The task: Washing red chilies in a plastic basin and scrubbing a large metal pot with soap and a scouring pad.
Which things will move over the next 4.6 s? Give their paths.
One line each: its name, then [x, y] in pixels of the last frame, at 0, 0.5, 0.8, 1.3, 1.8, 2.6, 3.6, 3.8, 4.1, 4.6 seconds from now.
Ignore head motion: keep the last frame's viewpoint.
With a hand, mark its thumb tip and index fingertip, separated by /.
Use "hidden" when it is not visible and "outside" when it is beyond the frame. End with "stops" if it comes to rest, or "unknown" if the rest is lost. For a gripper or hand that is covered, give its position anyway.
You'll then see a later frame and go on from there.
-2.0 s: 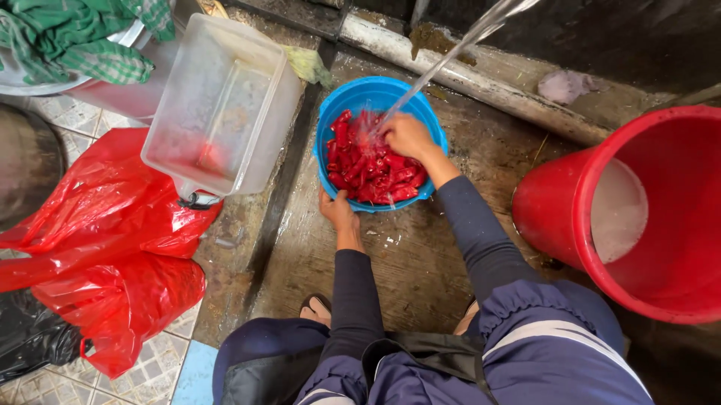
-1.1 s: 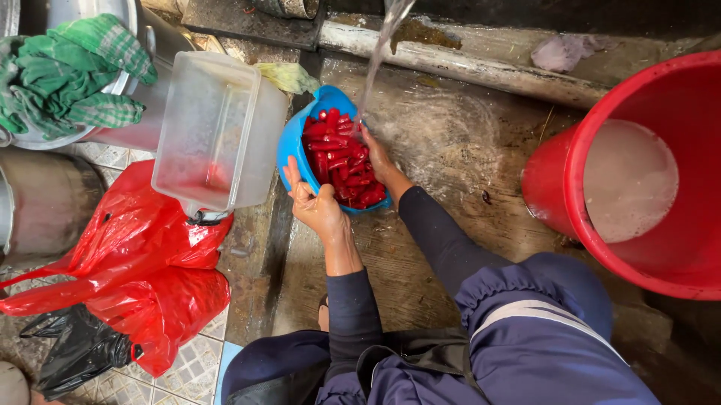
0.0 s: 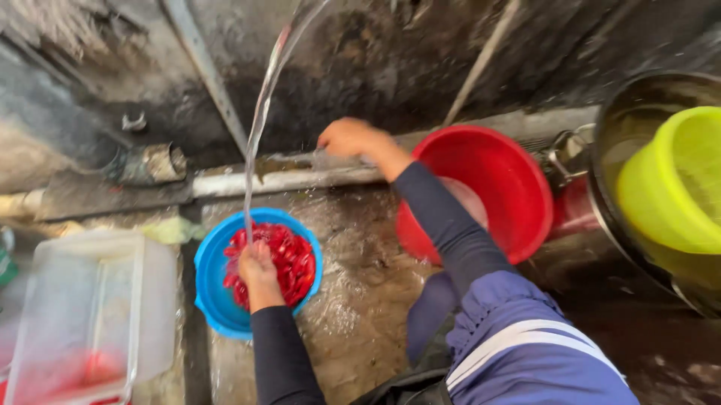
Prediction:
blue plastic basin of red chilies: [258, 272] [258, 280] [259, 271] [276, 264] [279, 266] [256, 257] [250, 270] [250, 273] [252, 279] [250, 319]
single red chili: hidden hidden hidden hidden hidden [304, 242] [304, 242] [304, 242] [304, 242] [283, 259]
left hand: [245, 245]/[249, 242] [249, 247]/[251, 239] [255, 254]/[251, 251] [260, 313]/[250, 314] [273, 299]/[268, 306] [260, 294]/[256, 303] [259, 299]/[256, 309] [258, 302]/[255, 312] [250, 322]/[243, 328] [220, 383]/[204, 399]

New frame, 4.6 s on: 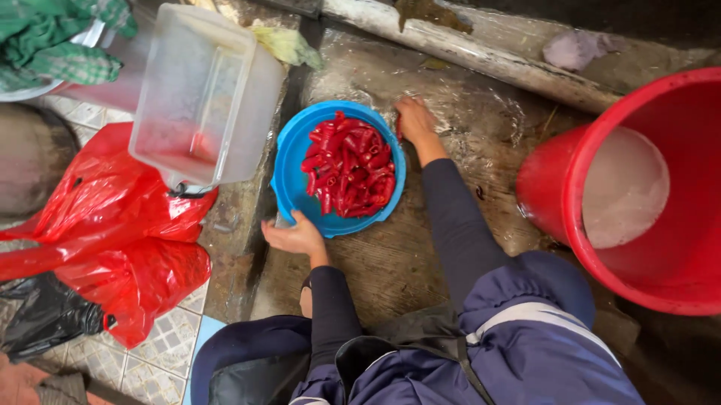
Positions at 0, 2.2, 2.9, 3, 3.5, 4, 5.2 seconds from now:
blue plastic basin of red chilies: [339, 169] outside hidden hidden hidden hidden hidden
left hand: [295, 211]/[279, 217] outside [332, 269]/[322, 273] [416, 269]/[434, 256] [569, 380]/[606, 373] outside [380, 247]/[380, 224]
right hand: [397, 114]/[391, 112] [366, 95]/[361, 84] [397, 245]/[388, 224] [406, 244]/[402, 223] [502, 253]/[509, 236] [668, 378]/[664, 371] [720, 345]/[715, 361]

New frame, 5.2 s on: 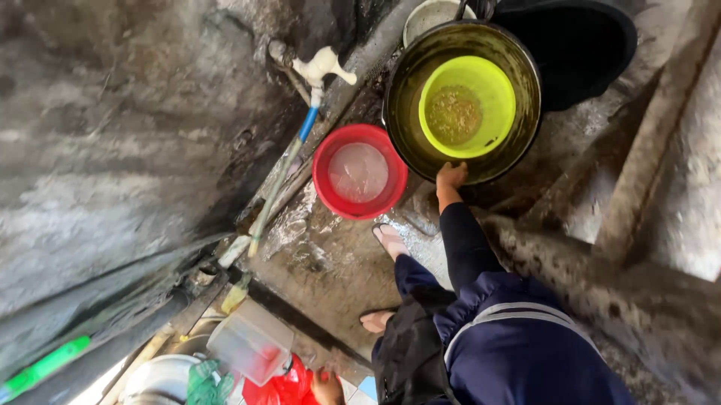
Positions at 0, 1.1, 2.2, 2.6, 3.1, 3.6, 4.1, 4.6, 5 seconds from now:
lime green plastic colander: [466, 107] [465, 79] [573, 57] [576, 60] [582, 61] [610, 26] [560, 43] [495, 102] [440, 58]
large metal wok with two handles: [463, 104] [463, 104] [463, 104] [435, 87] [429, 86] [437, 64] [413, 5] [412, 17] [419, 30]
left hand: [331, 365]/[323, 360] [340, 299]/[335, 289] [471, 188]/[460, 184] [456, 182]/[450, 186] [432, 179]/[417, 173] [409, 117]/[400, 115] [385, 45]/[378, 47] [390, 44]/[380, 48] [430, 57]/[407, 46]
right hand: [449, 163]/[463, 162] [464, 132]/[478, 125] [521, 106]/[531, 113] [518, 104]/[530, 115] [522, 105]/[533, 117] [546, 71]/[559, 80] [522, 89]/[537, 96] [491, 129]/[480, 139] [434, 115]/[433, 125]

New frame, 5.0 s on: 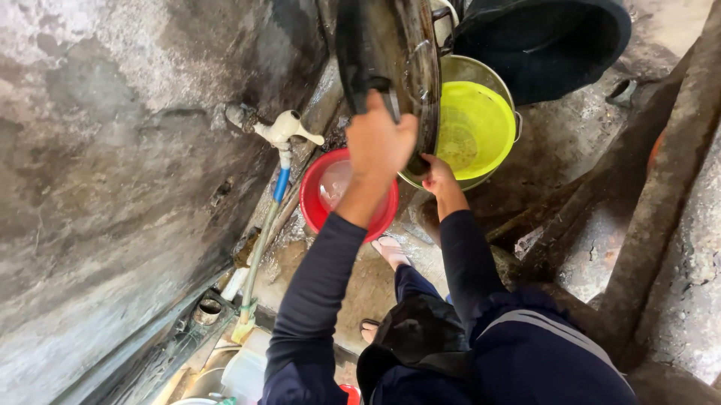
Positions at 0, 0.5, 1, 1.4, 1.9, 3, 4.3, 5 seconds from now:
large metal wok with two handles: [390, 81] [414, 89] [335, 200] [333, 334] [323, 297] [303, 219] stops
green dish soap bottle with yellow cap: hidden hidden hidden hidden hidden hidden [568, 31] [401, 224]
left hand: [404, 119]/[376, 103] [361, 195]/[342, 160] outside outside [323, 383]/[320, 376] [312, 324]/[301, 318] unknown
right hand: [423, 151]/[423, 161] [457, 159]/[462, 163] [405, 238]/[433, 228] [417, 334]/[421, 338] [367, 275]/[377, 271] [409, 264]/[410, 256] [559, 28]/[585, 22] [387, 234]/[395, 207]

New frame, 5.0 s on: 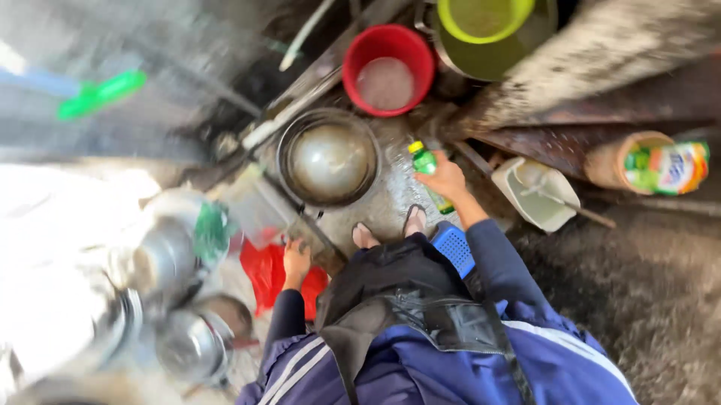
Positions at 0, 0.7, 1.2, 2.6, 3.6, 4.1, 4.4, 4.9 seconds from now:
large metal wok with two handles: [329, 159] [329, 159] [329, 159] [329, 159] [379, 152] [377, 144] [378, 149] [372, 150]
green dish soap bottle with yellow cap: [431, 175] [372, 174] [546, 170] hidden hidden hidden hidden hidden
brown scouring pad: [231, 176] [231, 176] [231, 176] [231, 176] [311, 113] [356, 142] [368, 152] [353, 167]
left hand: [308, 247]/[301, 238] [282, 293]/[275, 287] [317, 248]/[311, 239] [371, 258]/[362, 254] [353, 211]/[342, 215] [353, 215]/[353, 215] stops
right hand: [414, 178]/[431, 157] [364, 182]/[368, 163] [531, 167]/[559, 159] [390, 153]/[390, 153] [317, 102]/[316, 103] [371, 147]/[363, 135] [382, 150]/[378, 145] [364, 169]/[359, 166]

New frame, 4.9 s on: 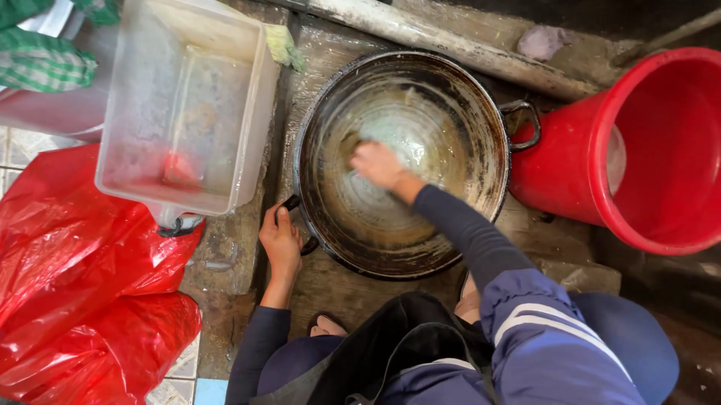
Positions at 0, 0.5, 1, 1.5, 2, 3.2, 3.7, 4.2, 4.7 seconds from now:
large metal wok with two handles: [401, 164] [398, 162] [404, 176] [409, 172] [414, 161] [399, 154] [407, 157] [403, 160] [414, 157]
brown scouring pad: [357, 151] [475, 113] [387, 222] [391, 217] [463, 142] [400, 191] [373, 110] [430, 66] [457, 81]
left hand: [280, 211]/[288, 204] [280, 210]/[285, 201] [291, 214]/[291, 203] [303, 215]/[302, 204] [302, 215]/[304, 205] [297, 213]/[299, 203] [307, 214]/[308, 201] [303, 213]/[308, 201] [307, 202]/[311, 190]
right hand: [360, 168]/[360, 156] [471, 146]/[467, 124] [384, 223]/[387, 215] [376, 218]/[381, 211] [461, 154]/[459, 151] [397, 199]/[402, 195] [364, 116]/[367, 106] [431, 58]/[442, 54] [444, 106]/[447, 105]

